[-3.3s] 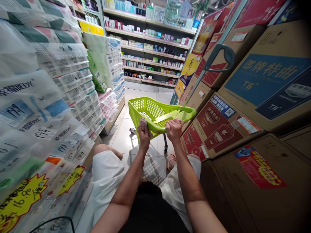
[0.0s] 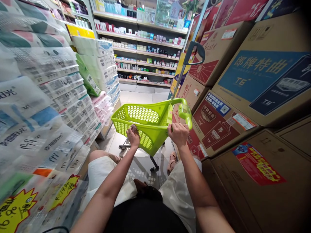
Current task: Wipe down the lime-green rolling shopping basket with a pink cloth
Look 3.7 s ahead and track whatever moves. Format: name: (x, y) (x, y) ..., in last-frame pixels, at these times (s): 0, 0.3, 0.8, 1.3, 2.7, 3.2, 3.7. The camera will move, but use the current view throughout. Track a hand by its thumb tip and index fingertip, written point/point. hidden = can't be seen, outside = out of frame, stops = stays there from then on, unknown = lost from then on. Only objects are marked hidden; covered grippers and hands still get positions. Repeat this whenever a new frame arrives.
pink cloth: (133, 130) (136, 128) (152, 131) (154, 132) (144, 134) (148, 132) (151, 139)
left hand: (133, 130)/(133, 127) (136, 128)/(136, 126) (153, 135)/(156, 129) (156, 134)/(159, 130) (146, 134)/(147, 132) (149, 134)/(150, 132) (154, 140)/(157, 138)

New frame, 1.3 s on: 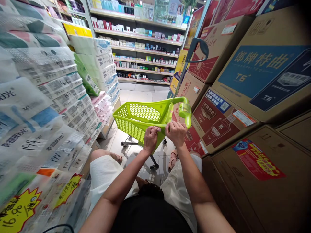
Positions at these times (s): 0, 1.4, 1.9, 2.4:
pink cloth: (155, 130) (145, 133) (148, 130) (151, 137)
left hand: (156, 132)/(159, 128) (146, 133)/(147, 131) (149, 132)/(150, 130) (154, 138)/(157, 137)

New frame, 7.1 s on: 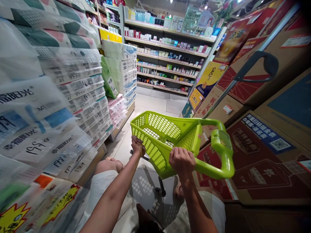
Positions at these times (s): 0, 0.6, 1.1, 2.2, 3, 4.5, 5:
pink cloth: (139, 145) (129, 134) (138, 138) (171, 150) (138, 136) (132, 160) (132, 157)
left hand: (134, 134)/(137, 135) (131, 134)/(129, 131) (137, 136)/(136, 132) (165, 152)/(169, 145) (140, 142)/(143, 136) (138, 152)/(136, 145) (132, 161)/(133, 152)
right hand: (174, 149)/(175, 154) (180, 150)/(181, 156) (181, 150)/(182, 156) (185, 157)/(184, 146) (168, 154)/(166, 147) (170, 152)/(167, 146) (180, 152)/(176, 150)

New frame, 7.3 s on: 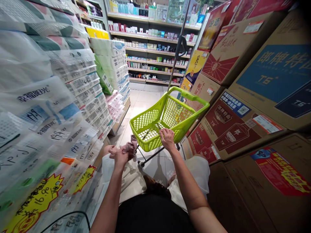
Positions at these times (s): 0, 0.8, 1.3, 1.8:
pink cloth: (130, 148) (136, 135) (142, 138) (139, 131)
left hand: (129, 149)/(128, 148) (140, 138)/(135, 134) (143, 137)/(139, 133) (143, 136)/(142, 132)

